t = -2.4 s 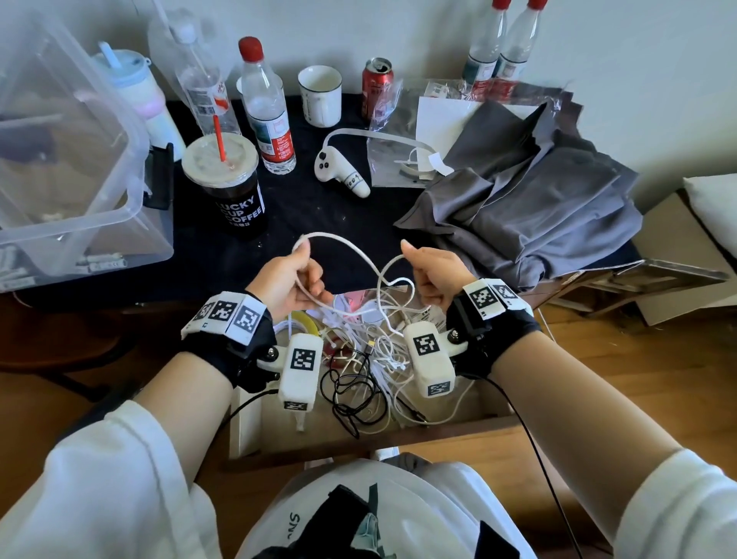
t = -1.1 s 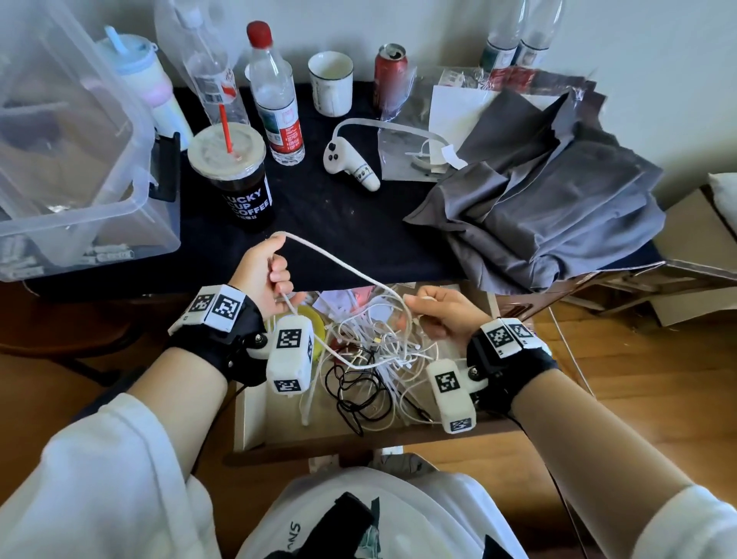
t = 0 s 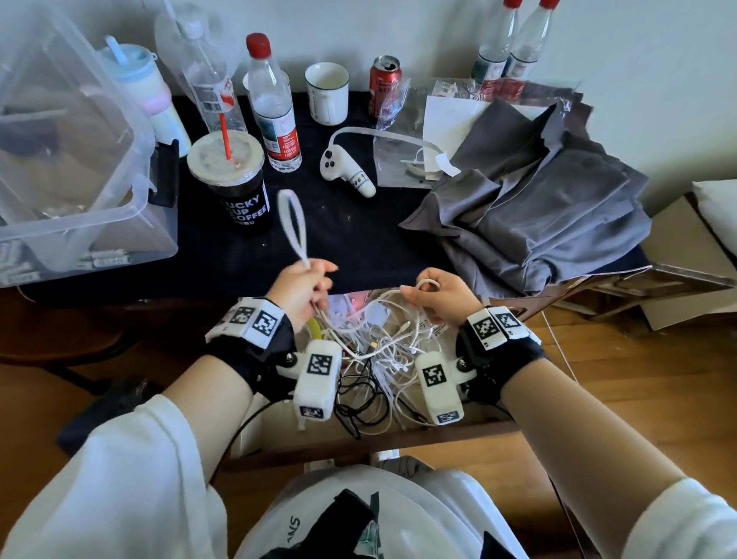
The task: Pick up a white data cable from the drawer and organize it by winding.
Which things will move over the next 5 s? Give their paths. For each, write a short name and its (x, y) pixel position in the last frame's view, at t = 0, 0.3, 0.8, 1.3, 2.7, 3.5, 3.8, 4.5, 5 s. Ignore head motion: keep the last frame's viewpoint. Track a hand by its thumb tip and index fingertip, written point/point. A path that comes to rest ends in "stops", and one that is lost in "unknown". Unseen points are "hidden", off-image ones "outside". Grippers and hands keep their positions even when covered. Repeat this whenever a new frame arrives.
white data cable: (302, 248) (381, 267) (337, 256) (289, 286) (356, 320) (398, 208) (399, 234) (395, 231) (359, 281)
left hand: (322, 263)/(334, 268) (373, 287)/(375, 297) (348, 278)/(340, 285) (297, 290)/(301, 301) (328, 288)/(299, 277) (345, 262)/(347, 281) (333, 249)/(337, 273) (362, 243)/(357, 279) (363, 230)/(360, 205)
right hand: (401, 287)/(425, 290) (383, 282)/(404, 283) (397, 291)/(417, 295) (425, 278)/(442, 294) (421, 287)/(416, 271) (440, 201)/(430, 213) (416, 253)/(425, 234) (399, 230)/(398, 244) (359, 281)/(360, 299)

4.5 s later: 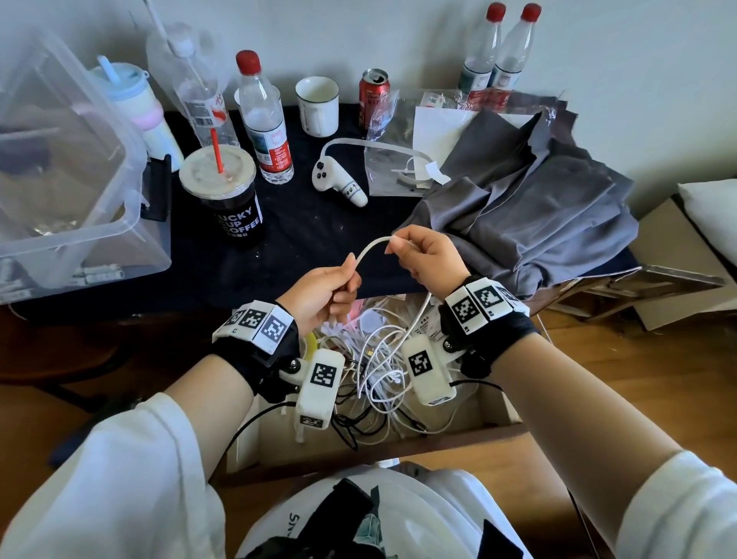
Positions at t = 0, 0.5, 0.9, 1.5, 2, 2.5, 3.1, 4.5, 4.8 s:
white data cable: (386, 240) (352, 290) (359, 288) (367, 287) (367, 276) (351, 269) (342, 269) (345, 262) (361, 276)
left hand: (354, 252)/(349, 289) (354, 239)/(351, 215) (357, 268)/(379, 271) (363, 244)/(359, 280) (363, 249)/(359, 286) (347, 214)/(373, 214) (348, 240)/(350, 231) (353, 241)/(352, 224) (364, 251)/(382, 287)
right hand: (390, 239)/(389, 253) (352, 290)/(354, 307) (352, 293)/(357, 291) (353, 272)/(376, 277) (366, 249)/(387, 254) (360, 282)/(347, 291) (349, 282)/(356, 293) (347, 290)/(356, 302) (366, 256)/(375, 262)

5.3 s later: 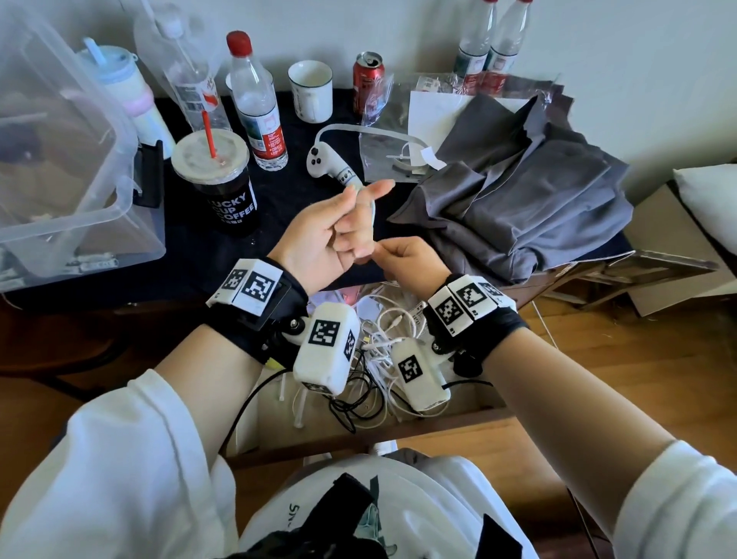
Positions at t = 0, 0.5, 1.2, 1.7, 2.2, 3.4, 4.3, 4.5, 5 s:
white data cable: (368, 225) (340, 249) (369, 239) (350, 228) (340, 275) (333, 258) (354, 249) (356, 226) (341, 249)
left hand: (355, 186)/(392, 190) (351, 223)/(362, 222) (349, 197)/(368, 231) (354, 192)/(368, 187) (352, 249)/(355, 269) (337, 237)/(331, 261) (337, 211)/(344, 246) (335, 192)/(365, 199) (352, 229)/(366, 232)
right hand: (364, 243)/(359, 268) (346, 270)/(350, 277) (380, 226)/(382, 249) (349, 273)/(344, 285) (353, 286)/(346, 289) (400, 241)/(401, 242) (411, 217)/(407, 243) (363, 263)/(359, 285) (348, 269)/(359, 284)

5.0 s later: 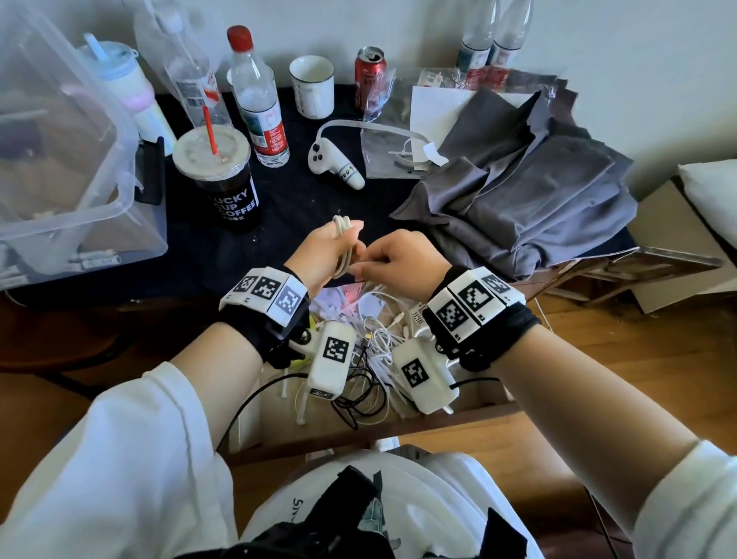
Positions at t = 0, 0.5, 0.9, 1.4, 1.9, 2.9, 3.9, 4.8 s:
white data cable: (343, 246) (370, 248) (354, 226) (345, 253) (366, 259) (350, 259) (335, 236) (345, 246)
left hand: (354, 225)/(368, 228) (362, 213)/(372, 243) (355, 191)/(379, 191) (362, 234)/(367, 251) (362, 220)/(364, 258) (371, 260)/(364, 267) (347, 230)/(347, 245) (364, 246)/(359, 257)
right hand: (350, 265)/(361, 281) (382, 223)/(378, 241) (351, 265)/(348, 278) (350, 276)/(357, 283) (388, 242)/(383, 257) (383, 266)/(396, 252) (380, 260)/(382, 263) (370, 208)/(376, 234)

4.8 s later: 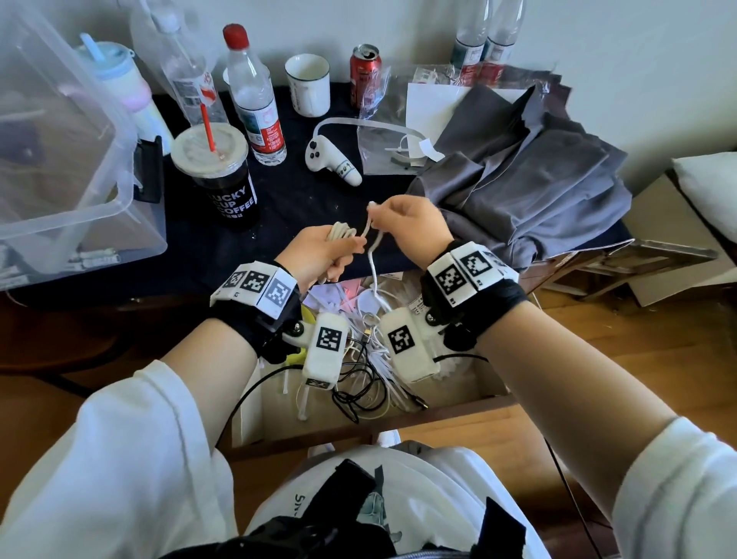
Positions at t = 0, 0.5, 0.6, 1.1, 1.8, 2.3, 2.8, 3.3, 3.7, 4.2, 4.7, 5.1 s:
white data cable: (343, 240) (364, 251) (366, 234) (339, 228) (365, 236) (341, 226) (363, 257) (352, 238) (323, 263) (306, 267) (265, 292) (250, 307)
left hand: (362, 240)/(357, 250) (373, 229)/(353, 252) (357, 197)/(356, 225) (343, 199)/(350, 209) (350, 201)/(364, 230) (355, 213)/(360, 222) (355, 215)/(369, 262) (332, 193)/(342, 230) (326, 243)/(314, 268) (287, 235)/(290, 262) (273, 271)/(299, 275) (281, 307)/(281, 299)
right hand: (367, 202)/(374, 228) (404, 197)/(409, 215) (398, 213)/(396, 233) (351, 267)/(367, 279) (379, 222)/(371, 227) (341, 266)/(344, 272) (367, 223)/(377, 232) (362, 238)/(363, 268) (366, 231)/(358, 245) (317, 267)/(313, 290) (274, 293)/(275, 309) (260, 315)/(255, 328)

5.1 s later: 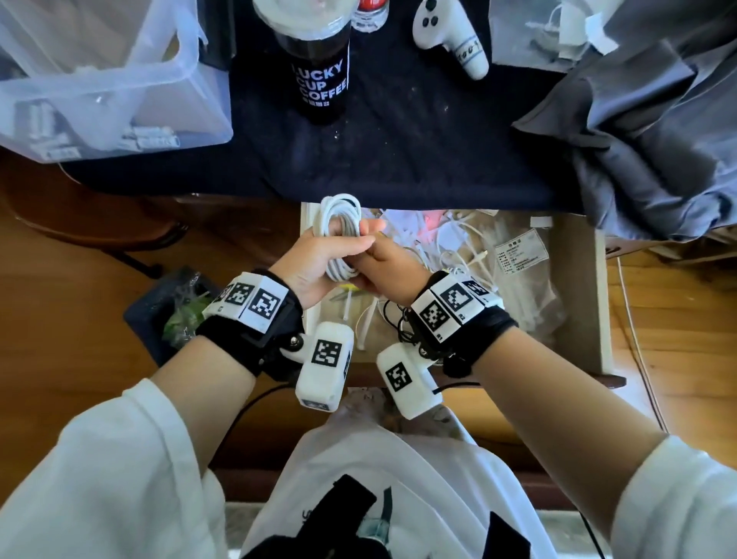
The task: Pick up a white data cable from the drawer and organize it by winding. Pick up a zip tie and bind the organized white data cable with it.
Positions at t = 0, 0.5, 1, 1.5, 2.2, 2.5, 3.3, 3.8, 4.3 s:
white data cable: (339, 235) (285, 225) (289, 283) (286, 279) (393, 224) (411, 194) (459, 191) (520, 181) (518, 190)
white zip tie: hidden (354, 260) (354, 260) (347, 261) (527, 267) (609, 271) (530, 208) (633, 154) (622, 134)
left hand: (378, 242)/(383, 234) (316, 218)/(307, 232) (317, 276)/(309, 288) (312, 275)/(310, 283) (422, 221)/(416, 233) (444, 189)/(436, 204) (491, 208)/(488, 203) (539, 233)/(514, 195) (528, 225)/(526, 233)
right hand: (346, 245)/(339, 260) (442, 230)/(429, 232) (348, 276)/(340, 261) (352, 240)/(341, 235) (521, 230)/(542, 271) (566, 235)/(567, 265) (512, 203)/(508, 215) (489, 164)/(507, 180) (501, 159)/(514, 180)

